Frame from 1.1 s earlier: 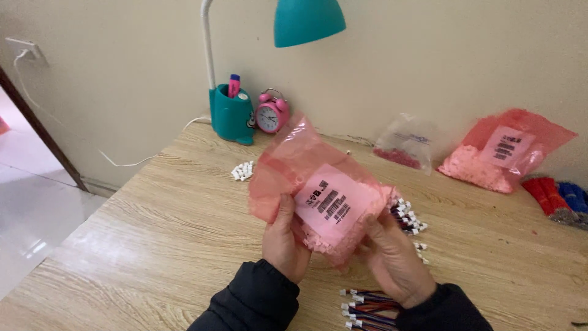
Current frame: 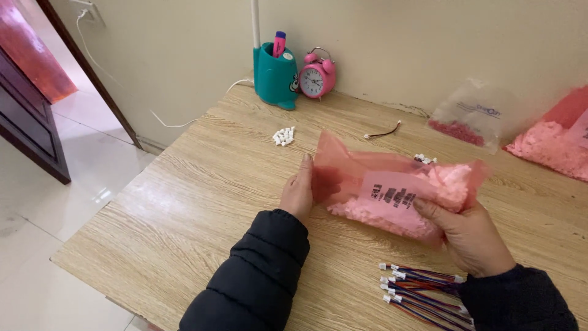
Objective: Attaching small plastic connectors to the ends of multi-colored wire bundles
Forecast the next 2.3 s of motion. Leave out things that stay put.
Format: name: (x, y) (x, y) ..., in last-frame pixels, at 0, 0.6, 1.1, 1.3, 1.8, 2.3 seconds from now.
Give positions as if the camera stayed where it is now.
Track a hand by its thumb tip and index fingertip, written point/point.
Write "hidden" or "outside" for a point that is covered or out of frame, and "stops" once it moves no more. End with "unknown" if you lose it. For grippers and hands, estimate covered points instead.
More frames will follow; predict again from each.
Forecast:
pink plastic bag of connectors: (397, 193) (397, 192) (397, 192) (399, 191) (401, 192) (413, 185)
left hand: (308, 156)/(334, 173) (306, 154)/(325, 181) (307, 153)/(316, 187) (309, 155)/(333, 172) (308, 155)/(327, 179) (306, 155)/(346, 167)
right hand: (419, 205)/(423, 180) (424, 202)/(428, 177) (425, 200)/(431, 176) (426, 201)/(435, 172) (428, 201)/(435, 174) (440, 194)/(456, 179)

